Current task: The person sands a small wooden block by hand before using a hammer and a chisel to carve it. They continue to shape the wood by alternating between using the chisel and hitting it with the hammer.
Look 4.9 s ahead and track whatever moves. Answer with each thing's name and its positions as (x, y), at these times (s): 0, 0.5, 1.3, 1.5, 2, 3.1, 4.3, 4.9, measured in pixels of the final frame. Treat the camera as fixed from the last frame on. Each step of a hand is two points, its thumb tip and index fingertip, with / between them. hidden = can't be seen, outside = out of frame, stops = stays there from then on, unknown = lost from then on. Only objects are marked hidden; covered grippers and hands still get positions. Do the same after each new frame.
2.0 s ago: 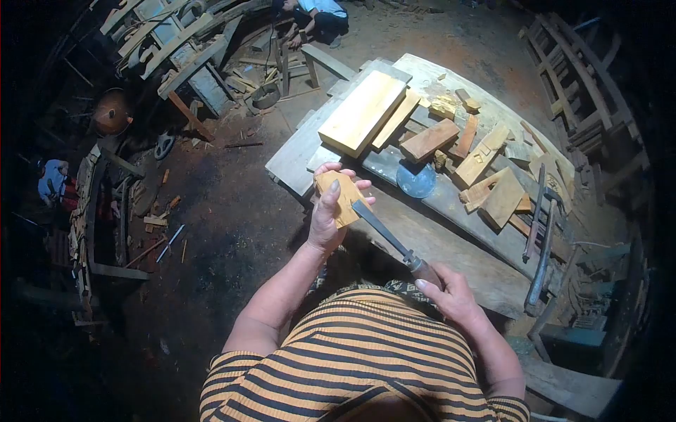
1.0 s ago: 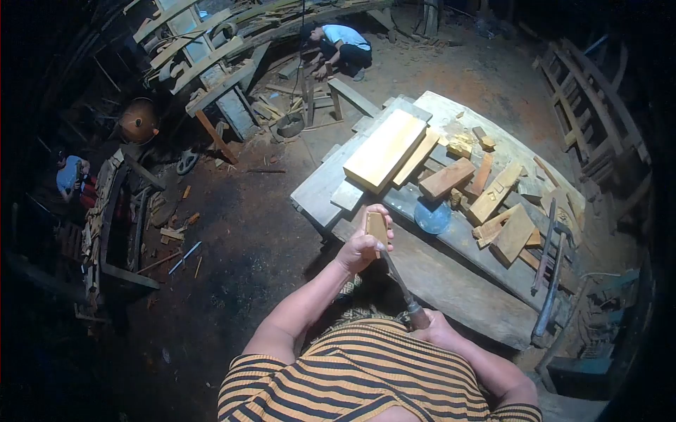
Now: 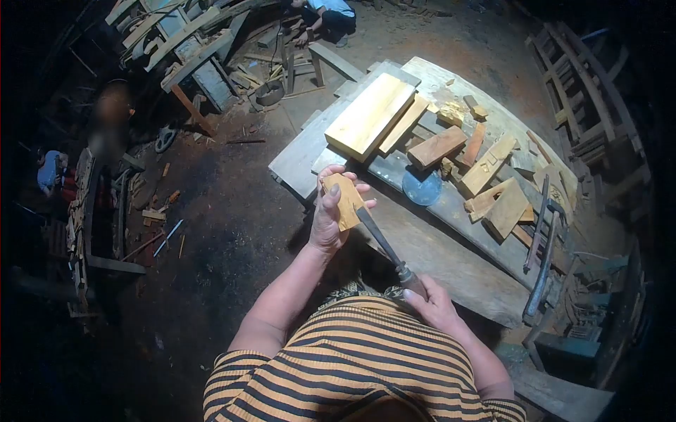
small wooden block: (345, 200) (340, 198) (348, 202) (342, 203) (374, 225) (377, 224) (384, 222) (396, 229)
wooden-handled chisel: (392, 254) (388, 257) (386, 265) (389, 262) (503, 184) (459, 168) stops
left hand: (332, 187)/(341, 169) (355, 204)/(343, 175) (361, 222)/(355, 183) (348, 205)/(346, 175) (369, 215)/(362, 197) (379, 230)/(361, 201) (388, 231)/(364, 210) (400, 249)/(385, 208)
right hand: (407, 294)/(409, 282) (402, 299)/(403, 289) (388, 315)/(388, 299) (396, 310)/(400, 294) (493, 224)/(500, 215) (407, 266)/(416, 246) (438, 267)/(448, 249) (533, 292)/(550, 272)

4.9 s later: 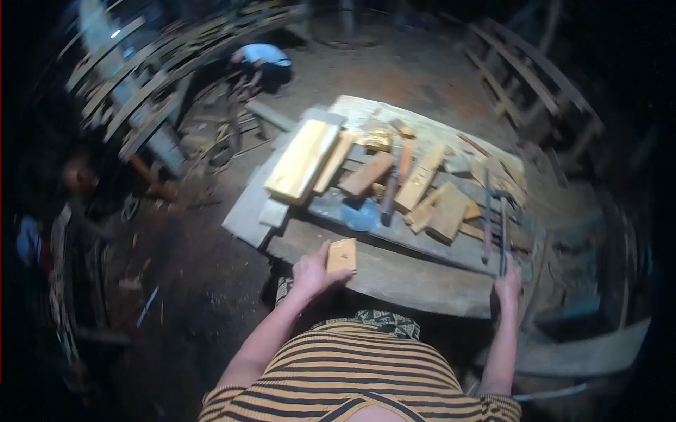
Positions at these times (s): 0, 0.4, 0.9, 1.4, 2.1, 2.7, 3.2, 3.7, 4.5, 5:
small wooden block: (341, 256) (341, 261) (343, 260) (344, 263) (343, 263) (336, 262) (335, 260) (334, 263) (328, 266) (342, 262)
long-handled claw hammer: (505, 237) (502, 232) (551, 202) (407, 229) (303, 224) (282, 228) (274, 232) (270, 237) (332, 219) (369, 216)
left hand: (348, 274)/(328, 241) (345, 282)/(325, 254) (349, 281)/(327, 246) (347, 285)/(333, 246) (347, 279)/(331, 245) (344, 281)/(329, 246) (346, 280)/(331, 242) (348, 279)/(331, 238) (327, 271)/(317, 254) (336, 267)/(323, 247)
right hand: (499, 277)/(510, 254) (499, 260)/(496, 236) (594, 250)/(569, 209) (427, 213)/(428, 198) (248, 179)/(269, 188) (216, 206)/(238, 203) (209, 211)/(228, 209) (209, 219)/(228, 216) (301, 125)/(314, 136) (365, 126)/(373, 131)

